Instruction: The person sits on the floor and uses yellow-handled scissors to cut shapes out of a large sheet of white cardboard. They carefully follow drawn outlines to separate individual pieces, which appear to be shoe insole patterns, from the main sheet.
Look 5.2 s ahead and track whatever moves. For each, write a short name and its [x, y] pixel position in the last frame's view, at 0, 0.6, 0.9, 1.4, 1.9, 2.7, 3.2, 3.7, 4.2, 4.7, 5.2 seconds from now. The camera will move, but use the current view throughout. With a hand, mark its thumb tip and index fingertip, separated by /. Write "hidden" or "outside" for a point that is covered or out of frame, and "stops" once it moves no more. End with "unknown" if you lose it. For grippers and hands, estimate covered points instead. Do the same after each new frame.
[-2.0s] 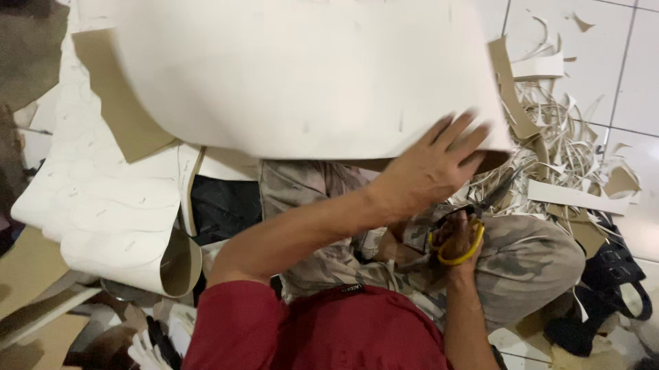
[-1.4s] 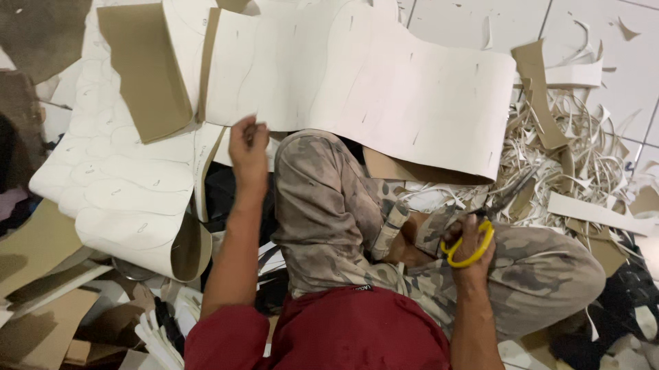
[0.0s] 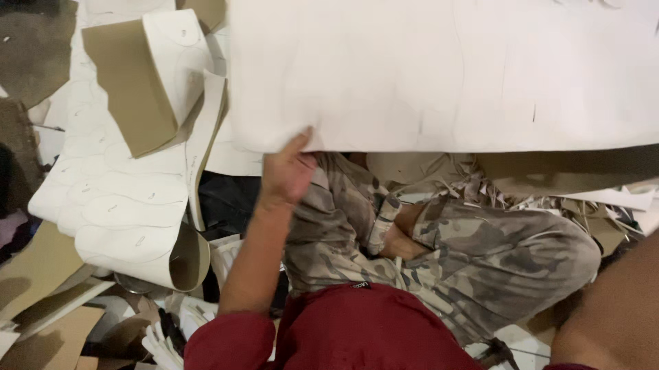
yellow-handled scissors: hidden [501, 201] [545, 208] [518, 212] [506, 214] [425, 252] [421, 244] [421, 236] [426, 232] [419, 240] [413, 232]
large white cardboard sheet: [443, 74] [488, 137] [497, 149] [485, 135] [478, 138] [505, 129] [508, 131] [510, 140] [513, 141] [511, 143] [507, 145]
left hand: [312, 146]/[310, 130] [419, 202]/[414, 187] [363, 195]/[369, 160] [371, 168]/[366, 141] [370, 161]/[369, 138] [397, 140]/[390, 90] [400, 151]/[396, 101] [401, 169]/[399, 122] [404, 180]/[404, 134] [404, 183]/[404, 142] [392, 169]/[395, 130]
right hand: [635, 150]/[658, 151] [485, 192]/[482, 203] [493, 190]/[511, 204] [473, 203]/[487, 216] [475, 205]/[482, 214] [425, 266]/[406, 263] [420, 252]/[415, 268] [417, 244]/[406, 254] [411, 233]/[402, 244] [410, 242]/[400, 259] [413, 241]/[394, 250]

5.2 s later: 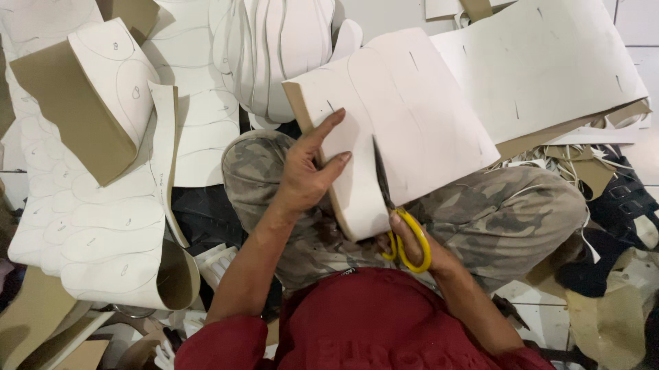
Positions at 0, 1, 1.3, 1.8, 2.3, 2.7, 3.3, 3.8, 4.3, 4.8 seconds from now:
yellow-handled scissors: [391, 208] [393, 208] [393, 208] [395, 198] [386, 187] [385, 187] [434, 181] [451, 166] [473, 154] [399, 200]
white cardboard insole piece: hidden hidden hidden hidden [343, 186] [322, 181] [394, 164] [393, 187] [408, 170] [321, 119]
left hand: [347, 152]/[340, 109] [349, 160]/[332, 115] [346, 160]/[329, 115] [347, 172]/[333, 122] [348, 188]/[342, 140] [316, 175]/[300, 123] [315, 147]/[307, 116] [368, 179]/[360, 160] [380, 231]/[383, 182] [344, 158]/[318, 98]
right hand: [392, 217]/[375, 229] [393, 215]/[381, 237] [397, 205]/[389, 227] [396, 207]/[386, 220] [377, 193]/[369, 197] [386, 198]/[378, 213] [398, 201]/[394, 189] [401, 187]/[400, 171] [423, 159]/[432, 137] [394, 220]/[376, 205]

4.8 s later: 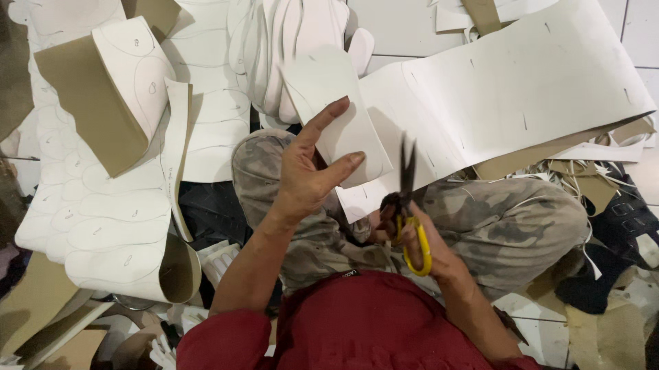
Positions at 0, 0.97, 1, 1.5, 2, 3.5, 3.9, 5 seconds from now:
yellow-handled scissors: [406, 203] [402, 212] [402, 212] [403, 212] [402, 221] [408, 193] [409, 199] [419, 192]
white cardboard insole piece: [336, 118] [330, 115] [329, 115] [336, 116] [345, 125] [362, 143] [362, 145] [381, 166]
left hand: [356, 157]/[334, 98] [367, 162]/[352, 115] [367, 163]/[352, 116] [365, 166]/[356, 117] [363, 163]/[361, 121] [371, 170]/[365, 122] [375, 173]/[369, 127] [376, 175]/[374, 139]
right hand: [400, 222]/[382, 207] [399, 221]/[395, 230] [398, 221]/[395, 230] [392, 221]/[390, 217] [390, 217]/[389, 226] [400, 246]/[388, 192] [394, 210]/[385, 210] [410, 197]/[396, 207]

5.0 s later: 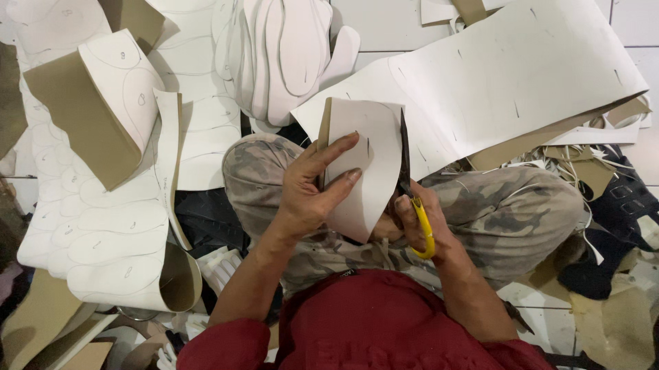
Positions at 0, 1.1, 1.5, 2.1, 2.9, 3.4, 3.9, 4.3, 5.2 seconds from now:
yellow-handled scissors: [408, 187] [418, 186] [434, 186] [505, 157] [405, 198] [412, 191] [414, 197] [408, 200] [405, 198]
white cardboard insole piece: [362, 164] [346, 180] [328, 185] [444, 126] [324, 116] [336, 136] [319, 117] [309, 106] [315, 98]
left hand: [359, 174]/[354, 138] [343, 185]/[355, 151] [326, 189]/[349, 161] [393, 191]/[396, 165] [369, 148]/[355, 115] [374, 161]/[370, 137] [367, 154]/[365, 132] [350, 154]/[329, 108] [349, 154]/[321, 103]
right hand: [398, 193]/[386, 204] [417, 200]/[416, 208] [428, 203]/[425, 209] [463, 163]/[466, 140] [399, 216]/[403, 191] [397, 209]/[398, 195] [406, 208]/[396, 205] [407, 210]/[401, 221] [405, 207]/[388, 212]

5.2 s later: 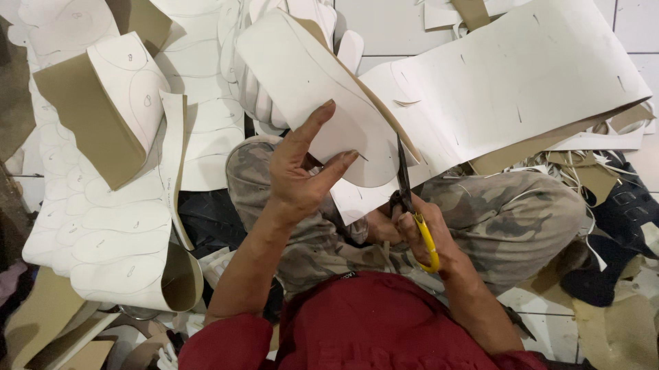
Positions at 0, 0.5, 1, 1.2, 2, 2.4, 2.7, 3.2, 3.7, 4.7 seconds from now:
yellow-handled scissors: [407, 200] [404, 203] [405, 204] [401, 207] [405, 205] [404, 207] [408, 210] [415, 233] [395, 161] [404, 196]
white cardboard insole piece: [319, 101] [325, 103] [334, 119] [330, 114] [348, 129] [359, 152] [361, 159] [358, 162] [376, 179] [372, 174]
left hand: [352, 155]/[326, 105] [350, 161]/[331, 105] [348, 162]/[342, 118] [343, 152]/[327, 98] [352, 166]/[347, 117] [359, 163]/[355, 106] [361, 163]/[354, 105] [353, 150]/[345, 108] [369, 168]/[361, 117] [374, 167]/[367, 123]
right hand: [407, 210]/[390, 215] [400, 217]/[392, 215] [403, 214]/[397, 222] [398, 222]/[390, 219] [401, 215]/[400, 221] [393, 226]/[388, 210] [396, 219]/[386, 217] [398, 245]/[392, 234] [394, 232]/[387, 221] [399, 207]/[387, 213]

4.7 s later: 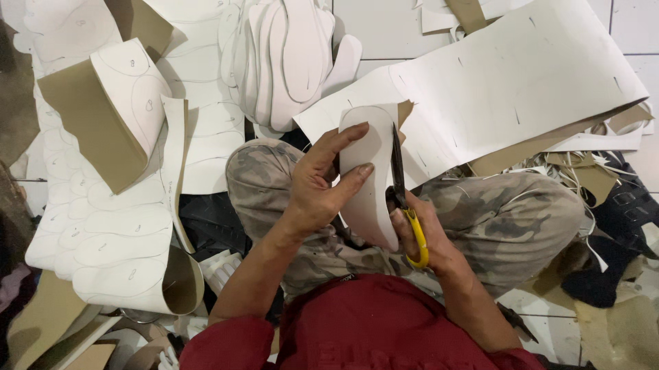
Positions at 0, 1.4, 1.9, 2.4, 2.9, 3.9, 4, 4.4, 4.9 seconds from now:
yellow-handled scissors: [402, 197] [408, 191] [410, 188] [411, 189] [417, 196] [441, 184] [424, 191] [408, 194] [412, 194]
white cardboard insole piece: [369, 175] [384, 194] [374, 177] [369, 183] [361, 184] [333, 107] [340, 134] [328, 134] [336, 133]
left hand: [370, 168]/[363, 125] [375, 167]/[370, 130] [375, 176]/[381, 142] [365, 178]/[376, 153] [358, 181]/[372, 155] [343, 150]/[330, 119] [368, 164]/[357, 128] [391, 170]/[382, 141] [387, 171]/[380, 142]
right hand: [397, 208]/[385, 214] [397, 198]/[383, 190] [399, 201]/[390, 196] [408, 204]/[400, 209] [413, 210]/[414, 214] [433, 186]/[420, 206] [418, 202]/[405, 212] [402, 211]/[392, 186] [408, 207]/[395, 217]

